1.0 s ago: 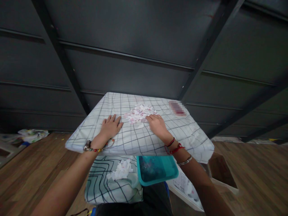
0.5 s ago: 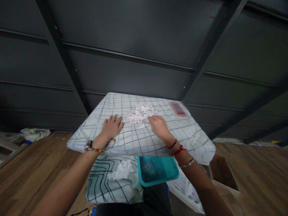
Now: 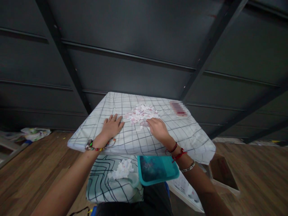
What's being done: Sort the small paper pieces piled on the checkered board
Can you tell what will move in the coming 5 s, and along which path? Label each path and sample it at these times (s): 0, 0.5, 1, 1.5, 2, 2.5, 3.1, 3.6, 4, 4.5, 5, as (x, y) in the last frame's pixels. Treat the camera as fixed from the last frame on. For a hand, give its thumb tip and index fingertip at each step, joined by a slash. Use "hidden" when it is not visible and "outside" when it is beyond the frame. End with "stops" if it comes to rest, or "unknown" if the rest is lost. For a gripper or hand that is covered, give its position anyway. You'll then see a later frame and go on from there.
translucent pink plastic scraper: (145, 124) (145, 125) (141, 127) (138, 128) (131, 127) (131, 137) (126, 149) (151, 121) (153, 117) (155, 119) (155, 119)
small white paper scraps: (141, 127) (141, 128) (137, 131) (133, 135) (128, 137) (130, 141) hidden hidden hidden hidden hidden
right hand: (149, 124)/(146, 123) (149, 126)/(147, 125) (145, 130)/(144, 129) (142, 130)/(140, 130) (137, 129)/(133, 128) (135, 137)/(133, 138) (133, 150)/(128, 149) (155, 121)/(152, 120) (157, 117)/(155, 116) (161, 119)/(156, 118) (161, 119)/(156, 118)

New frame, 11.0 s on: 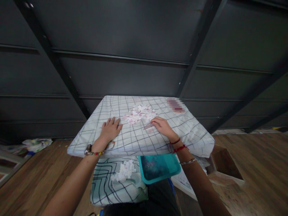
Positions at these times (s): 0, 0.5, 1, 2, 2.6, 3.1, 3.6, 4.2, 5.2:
translucent pink plastic scraper: (149, 125) (156, 124) (150, 129) (152, 139) (156, 143) (156, 137) (152, 117) (152, 119) (152, 122)
small pink-marked paper scrap: (148, 130) (150, 130) (150, 134) (152, 145) hidden hidden hidden hidden hidden
right hand: (153, 122)/(151, 124) (160, 122)/(157, 123) (155, 127)/(151, 127) (157, 135)/(154, 138) (161, 141)/(157, 142) (162, 136)/(158, 136) (156, 117)/(153, 117) (156, 118)/(153, 119) (157, 120)/(154, 121)

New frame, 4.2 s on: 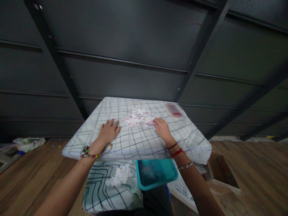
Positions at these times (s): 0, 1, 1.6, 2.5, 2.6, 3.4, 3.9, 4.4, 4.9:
small white paper pieces: hidden hidden hidden (147, 129) (147, 128) (147, 128) (146, 130) (145, 130) (143, 134)

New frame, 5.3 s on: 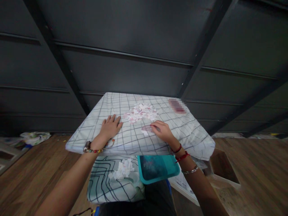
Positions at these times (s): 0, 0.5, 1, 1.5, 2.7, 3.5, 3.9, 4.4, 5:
translucent pink plastic scraper: (148, 128) (143, 129) (141, 128) (137, 133) (146, 127) (156, 116) (154, 117) (155, 118) (153, 121)
small white paper pieces: (144, 132) (141, 133) (140, 135) (135, 143) hidden hidden hidden hidden hidden
right hand: (153, 126)/(150, 127) (146, 129)/(145, 132) (146, 128)/(143, 129) (141, 133)/(138, 135) (152, 127)/(148, 127) (160, 116)/(157, 115) (159, 118)/(155, 116) (161, 118)/(156, 117) (159, 120)/(154, 120)

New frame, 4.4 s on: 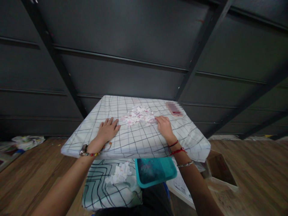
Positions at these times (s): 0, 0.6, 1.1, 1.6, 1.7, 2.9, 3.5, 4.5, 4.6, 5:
translucent pink plastic scraper: (153, 121) (151, 124) (151, 124) (153, 123) (152, 122) (154, 123) (154, 123) (149, 125) stops
small white paper scrap: (148, 124) (146, 127) stops
right hand: (158, 120)/(154, 120) (156, 122)/(151, 123) (156, 123)/(151, 122) (157, 121)/(154, 121) (157, 121)/(154, 121) (158, 121)/(156, 121) (159, 121)/(156, 122) (154, 123)/(150, 124) stops

